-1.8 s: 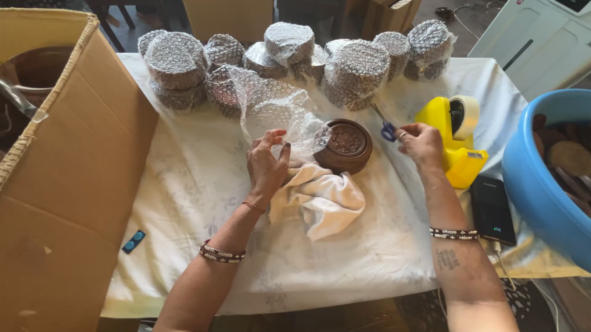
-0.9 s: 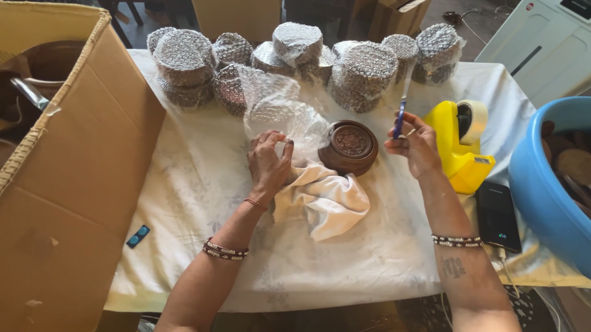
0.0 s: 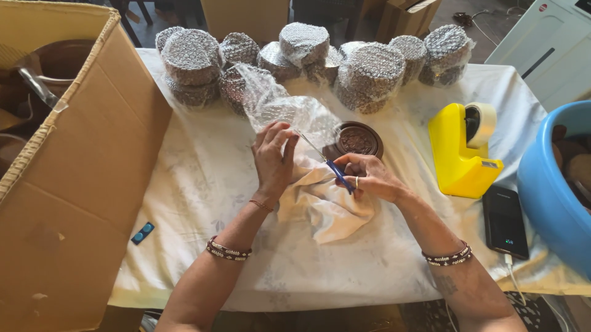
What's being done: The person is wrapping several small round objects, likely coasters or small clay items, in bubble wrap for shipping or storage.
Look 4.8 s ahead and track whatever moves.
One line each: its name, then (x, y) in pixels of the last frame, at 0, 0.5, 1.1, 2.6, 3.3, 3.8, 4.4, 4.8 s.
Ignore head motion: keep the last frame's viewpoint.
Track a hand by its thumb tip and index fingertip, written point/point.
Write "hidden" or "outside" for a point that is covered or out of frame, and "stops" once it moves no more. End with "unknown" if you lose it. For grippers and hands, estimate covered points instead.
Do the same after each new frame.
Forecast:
clear bubble wrap sheet: (284, 113) (292, 116) (298, 117) (315, 128) (306, 127) (309, 135) (296, 139) (277, 122)
blue-handled scissors: (330, 164) (331, 165) (349, 161) (417, 151) (417, 151) (417, 151) (417, 151) (404, 156)
left hand: (296, 135)/(293, 134) (302, 141)/(300, 138) (304, 141)/(300, 137) (320, 164)/(322, 150) (322, 161)/(320, 151) (330, 167)/(321, 166) (336, 169)/(331, 157) (294, 137)/(285, 129)
right hand: (343, 180)/(335, 168) (344, 181)/(335, 168) (351, 169)/(343, 154) (350, 154)/(348, 151) (359, 154)/(359, 143) (364, 142)/(365, 142) (347, 162)/(346, 160) (409, 136)/(415, 137)

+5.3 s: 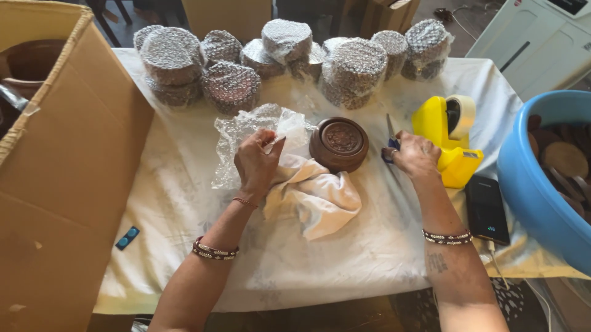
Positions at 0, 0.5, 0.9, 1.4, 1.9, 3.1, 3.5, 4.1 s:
clear bubble wrap sheet: (257, 131) (244, 118) (245, 119) (251, 119) (248, 120) (263, 124) (261, 133) (281, 128)
blue-handled scissors: (392, 141) (390, 144) (393, 132) (316, 161) (315, 165) (315, 163) (316, 160) (362, 137)
left hand: (282, 140)/(275, 136) (268, 132)/(260, 124) (262, 128)/(255, 124) (276, 136)/(269, 128) (270, 134)/(261, 128) (285, 142)/(277, 135) (290, 143)/(283, 139) (311, 161)/(311, 150)
right hand: (384, 151)/(399, 137) (384, 157)/(403, 141) (394, 134)/(396, 132) (329, 185)/(322, 162) (331, 187)/(324, 165) (330, 186)/(323, 161) (323, 183)/(325, 158) (339, 152)/(357, 132)

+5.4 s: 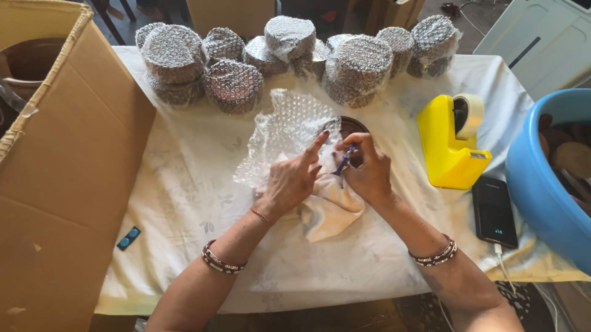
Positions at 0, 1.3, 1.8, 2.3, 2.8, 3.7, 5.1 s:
clear bubble wrap sheet: (288, 134) (275, 128) (293, 139) (275, 135) (296, 149) (328, 124) (319, 115)
blue-handled scissors: (348, 157) (388, 161) (413, 130) (348, 198) (409, 130) (417, 121) (405, 123)
left hand: (319, 170)/(320, 131) (296, 143)/(294, 137) (308, 151)/(306, 148) (306, 149)/(303, 146) (317, 162)/(320, 156) (326, 173)/(328, 172) (295, 138)/(291, 135)
right hand: (333, 157)/(348, 141) (355, 153)/(376, 137) (375, 131)/(392, 125) (321, 188)/(343, 167) (370, 128)/(390, 123) (390, 126)/(403, 118) (373, 130)/(390, 121)

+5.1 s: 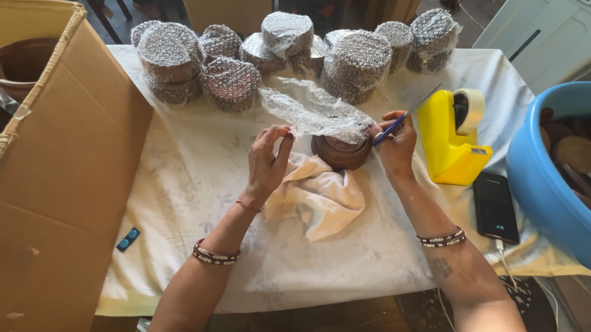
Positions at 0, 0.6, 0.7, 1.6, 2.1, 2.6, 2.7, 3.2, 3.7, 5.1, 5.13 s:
clear bubble wrap sheet: (316, 113) (308, 123) (302, 122) (291, 126) (275, 122) (289, 121) (290, 126) (314, 101) (305, 125) (296, 153) (296, 153)
blue-handled scissors: (403, 119) (340, 191) (344, 187) (371, 180) (417, 122) (354, 159) (360, 152) (419, 116) (390, 128) (324, 145) (324, 143)
left hand: (291, 137)/(288, 134) (323, 170)/(317, 159) (327, 177)/(319, 150) (290, 143)/(283, 146) (257, 123)/(254, 121) (319, 168)/(318, 162) (327, 179)/(328, 168) (291, 146)/(294, 140) (301, 145)/(282, 116) (308, 150)/(303, 156) (306, 149)/(302, 152)
right hand: (371, 126)/(387, 117) (325, 171)/(331, 165) (330, 167)/(336, 163) (338, 161)/(356, 157) (392, 118)/(411, 112) (326, 163)/(340, 142) (332, 156)/(344, 142) (384, 117)/(406, 109) (356, 135)/(374, 124) (339, 170)/(333, 145) (337, 166)/(333, 144)

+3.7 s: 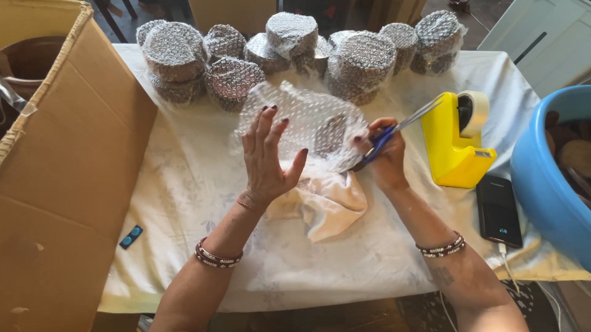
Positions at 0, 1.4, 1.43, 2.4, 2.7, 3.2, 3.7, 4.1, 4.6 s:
clear bubble wrap sheet: (307, 127) (297, 155) (297, 155) (275, 138) (267, 131) (266, 134) (268, 135) (289, 154) (301, 141)
blue-handled scissors: (392, 132) (325, 148) (325, 146) (396, 130) (379, 120) stops
pale pink cloth: (323, 201) (323, 201) (323, 201) (323, 201) (323, 201) (334, 203) (396, 160) (410, 164) (410, 164)
left hand: (302, 148)/(283, 118) (309, 153)/(304, 158) (307, 151)/(303, 154) (278, 130)/(265, 126) (261, 122)/(247, 118) (262, 127)/(252, 122) (270, 130)/(254, 130) (316, 163)/(306, 162) (265, 120)/(257, 119)
right hand: (357, 139)/(376, 127) (340, 173)/(334, 148) (338, 169)/(334, 147) (399, 120)/(405, 115) (347, 146)/(356, 139) (343, 193)/(325, 190) (395, 143)/(403, 131) (311, 176)/(324, 152) (362, 133)/(361, 126)

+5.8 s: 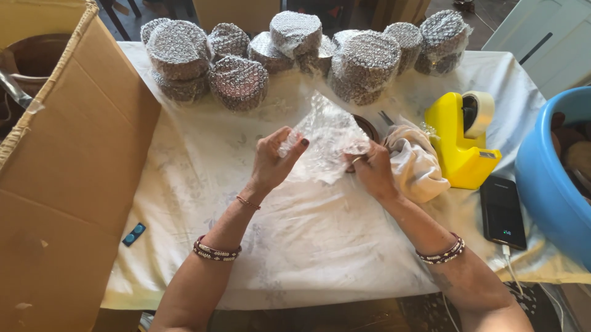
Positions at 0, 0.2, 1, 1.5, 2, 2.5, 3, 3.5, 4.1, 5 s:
clear bubble wrap sheet: (323, 140) (324, 141) (330, 137) (327, 128) (325, 138) (332, 147) (327, 142) (282, 88) (323, 113) (307, 131)
round brown carved container: (353, 141) (353, 141) (353, 141) (353, 141) (353, 141) (353, 141) (353, 141) (346, 142) (366, 130) (366, 130)
left hand: (304, 140)/(299, 143) (308, 146)/(307, 138) (308, 154)/(292, 116) (294, 137)/(298, 140) (315, 161)/(316, 136) (311, 152)/(315, 145) (299, 135)/(304, 139) (251, 115)/(259, 127) (284, 125)/(310, 126) (249, 123)/(247, 112)
right hand: (348, 154)/(345, 151) (353, 149)/(349, 146) (359, 140)/(353, 140) (370, 130)/(368, 133) (346, 155)/(344, 144) (351, 153)/(347, 145) (358, 144)/(352, 141) (354, 136)/(367, 119) (333, 160)/(352, 133) (377, 124)/(373, 127)

